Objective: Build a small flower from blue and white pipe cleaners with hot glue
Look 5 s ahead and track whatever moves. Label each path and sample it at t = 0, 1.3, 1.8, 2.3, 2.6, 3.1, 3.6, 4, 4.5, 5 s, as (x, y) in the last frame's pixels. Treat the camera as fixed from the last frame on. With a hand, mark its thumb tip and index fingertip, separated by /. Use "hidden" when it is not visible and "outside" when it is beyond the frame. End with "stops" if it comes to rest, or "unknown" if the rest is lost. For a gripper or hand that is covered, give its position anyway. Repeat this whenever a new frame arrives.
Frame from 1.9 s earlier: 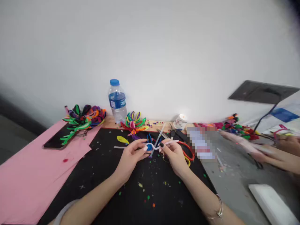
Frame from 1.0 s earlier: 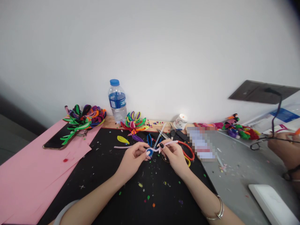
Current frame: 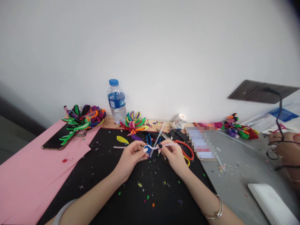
blue and white pipe cleaner coil: (149, 149) (147, 148) (147, 148) (156, 166) (154, 164) (151, 152) stops
left hand: (147, 149)/(146, 146) (146, 148)/(144, 144) (145, 148)/(144, 138) (154, 167)/(158, 150) (152, 166)/(158, 150) (149, 152)/(150, 145) (149, 152)/(148, 147) stops
right hand: (160, 145)/(159, 149) (156, 152)/(154, 157) (157, 152)/(155, 155) (157, 150)/(157, 154) (157, 152)/(159, 157) (158, 155)/(158, 146) (158, 152)/(159, 154) (156, 153)/(158, 155) stops

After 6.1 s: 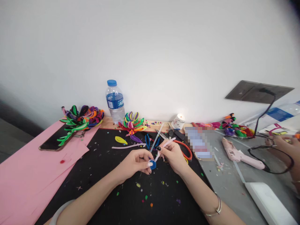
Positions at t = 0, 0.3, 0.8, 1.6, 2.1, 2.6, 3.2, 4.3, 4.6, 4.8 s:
blue and white pipe cleaner coil: (153, 164) (154, 166) (154, 168) (154, 171) (155, 171) (154, 167) (154, 167) (154, 170) (154, 172) (154, 169)
left hand: (154, 164)/(153, 161) (154, 167)/(154, 164) (155, 169)/(155, 165) (155, 171)/(155, 168) (155, 171)/(155, 168) (154, 167)/(154, 164) (155, 168)/(154, 166) stops
right hand: (158, 147)/(160, 150) (157, 149)/(159, 152) (155, 151)/(158, 153) (154, 153)/(156, 155) (154, 154)/(156, 156) (157, 153)/(156, 153) (156, 155)/(158, 157) (159, 154)/(163, 157) (159, 155)/(163, 158) (159, 151)/(163, 155)

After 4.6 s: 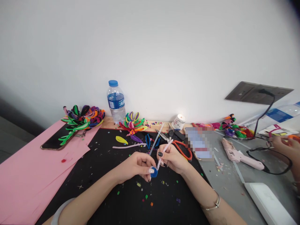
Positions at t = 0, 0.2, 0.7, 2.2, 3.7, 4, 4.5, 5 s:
blue and white pipe cleaner coil: (155, 171) (154, 169) (154, 169) (154, 166) (154, 165) (153, 165) (154, 165) (155, 169)
left hand: (154, 172)/(155, 169) (154, 170)/(154, 167) (154, 170)/(154, 166) (154, 166)/(155, 164) (154, 165)/(154, 162) (153, 164)/(155, 156) (153, 165)/(156, 151) (154, 171)/(158, 153)
right hand: (160, 155)/(163, 157) (160, 151)/(163, 155) (160, 150)/(163, 155) (162, 149)/(164, 152) (161, 148)/(164, 152) (162, 148)/(164, 151) (161, 150)/(159, 147) (156, 156)/(159, 155)

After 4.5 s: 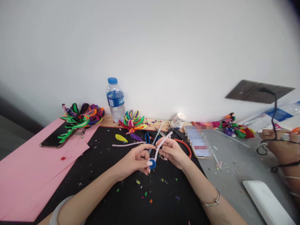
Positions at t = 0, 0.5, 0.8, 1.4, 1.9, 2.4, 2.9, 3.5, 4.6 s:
blue and white pipe cleaner coil: (153, 162) (154, 167) (154, 167) (153, 164) (154, 167) (154, 164) (150, 155) (149, 152) (149, 153)
left hand: (153, 163)/(155, 149) (154, 169)/(158, 151) (154, 169)/(158, 151) (153, 166)/(156, 148) (154, 167)/(156, 149) (153, 164)/(154, 142) (150, 155)/(148, 136) (149, 153)/(146, 135) (149, 153)/(147, 135)
right hand: (161, 148)/(158, 145) (156, 154)/(158, 153) (156, 155)/(159, 154) (156, 154)/(157, 155) (157, 147)/(159, 152) (174, 133)/(176, 142) (180, 130)/(183, 137) (163, 145)/(158, 150) (158, 159)/(157, 165)

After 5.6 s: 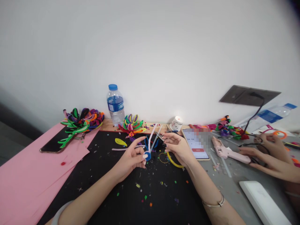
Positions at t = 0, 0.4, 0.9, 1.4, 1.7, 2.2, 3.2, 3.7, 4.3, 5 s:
pink hot glue gun: (227, 153) (227, 153) (227, 153) (227, 153) (227, 153) (227, 153) (221, 149) (220, 149) (190, 141) (170, 150)
left hand: (148, 156)/(146, 137) (147, 156)/(146, 138) (148, 156)/(146, 138) (148, 156)/(146, 138) (148, 157)/(146, 139) (148, 157)/(147, 140) (149, 157)/(147, 143) (149, 157)/(146, 148) stops
right hand: (165, 145)/(165, 136) (166, 145)/(166, 134) (167, 150)/(163, 137) (179, 145)/(168, 138) (182, 148)/(170, 134) (188, 160)/(175, 138) unknown

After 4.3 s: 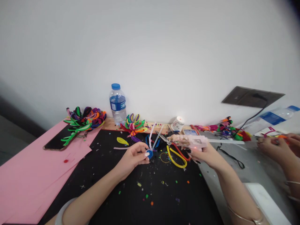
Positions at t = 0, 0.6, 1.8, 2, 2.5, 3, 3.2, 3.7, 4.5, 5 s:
pink hot glue gun: (192, 142) (173, 150) (172, 150) (172, 151) (173, 150) (172, 150) (173, 150) (173, 150) (175, 148) (173, 151)
right hand: (188, 150)/(185, 147) (170, 156)/(169, 157) (170, 156)/(170, 160) (170, 156)/(169, 160) (170, 155)/(170, 160) (170, 156)/(171, 161) (170, 156)/(171, 161) (170, 156)/(170, 160) (172, 153)/(172, 158) (170, 157)/(170, 161)

